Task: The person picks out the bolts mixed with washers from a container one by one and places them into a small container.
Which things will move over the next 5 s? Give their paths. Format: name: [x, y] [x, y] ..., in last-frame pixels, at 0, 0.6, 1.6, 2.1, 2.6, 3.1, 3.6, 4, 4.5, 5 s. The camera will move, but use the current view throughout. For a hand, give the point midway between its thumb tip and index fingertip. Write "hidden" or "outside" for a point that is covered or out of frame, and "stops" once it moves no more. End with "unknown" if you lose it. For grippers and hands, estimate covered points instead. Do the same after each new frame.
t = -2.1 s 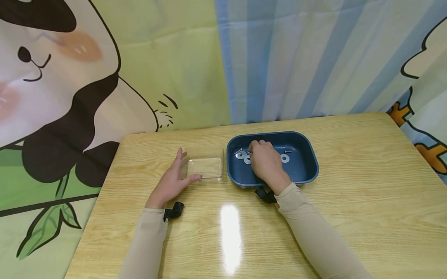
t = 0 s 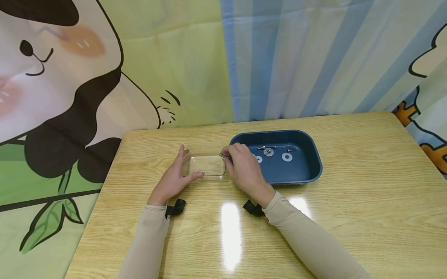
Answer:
long dark metal bolt: [224, 156] [218, 163] [215, 167] [209, 175] stops
right hand: [221, 157] [213, 164] [212, 169] [212, 168] [214, 165] [217, 160] [222, 156] [223, 155] [231, 154] [241, 149]

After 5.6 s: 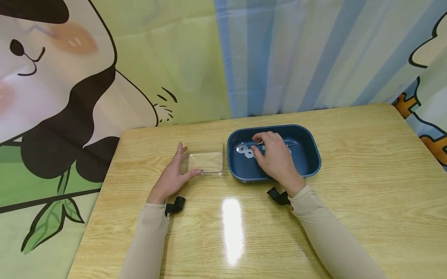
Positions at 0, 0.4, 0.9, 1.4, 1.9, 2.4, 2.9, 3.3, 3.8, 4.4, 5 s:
right hand: [250, 143] [255, 144] [259, 146] [260, 149] [260, 151] [262, 151] [266, 153] [267, 154] [267, 155] [264, 153] [262, 150]

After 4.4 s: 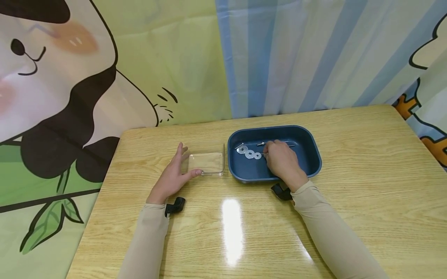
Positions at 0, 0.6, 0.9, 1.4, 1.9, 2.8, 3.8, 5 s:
short silver bolt: [265, 153] [264, 150] [262, 148] [258, 148] [252, 149] [247, 150] [236, 154] [220, 158]
right hand: [264, 154] [262, 150] [261, 149] [258, 148] [253, 149] [247, 151] [236, 155] [220, 159]

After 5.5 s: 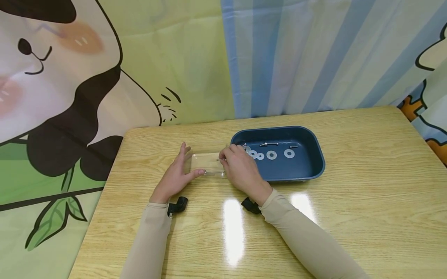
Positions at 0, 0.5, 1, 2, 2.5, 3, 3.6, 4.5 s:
short silver bolt: [220, 160] [220, 162] [220, 162] [216, 166] stops
right hand: [219, 161] [218, 163] [218, 163] [218, 161] [221, 157] [225, 153] [230, 150] [235, 147]

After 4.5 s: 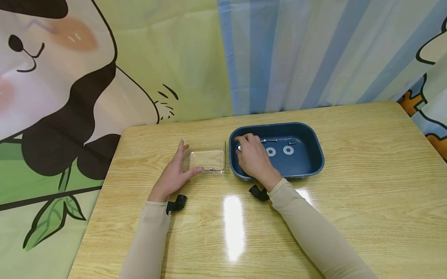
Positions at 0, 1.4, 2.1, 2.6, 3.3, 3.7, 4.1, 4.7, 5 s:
silver bolt: hidden hidden hidden [240, 159] [240, 155] [239, 153] [236, 150] [236, 146] [235, 145]
right hand: [233, 145] [237, 150] [245, 150] [245, 152] [244, 152] [242, 153] [240, 151] [239, 148] [238, 146]

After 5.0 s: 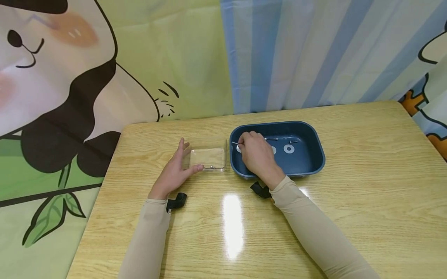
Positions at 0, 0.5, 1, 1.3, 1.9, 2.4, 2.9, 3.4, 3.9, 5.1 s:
silver bolt: [235, 143] [234, 143] [230, 145] [226, 146] [219, 150] [216, 155] [216, 157] [215, 159] stops
right hand: [238, 145] [234, 145] [230, 147] [227, 148] [221, 153] [217, 156] stops

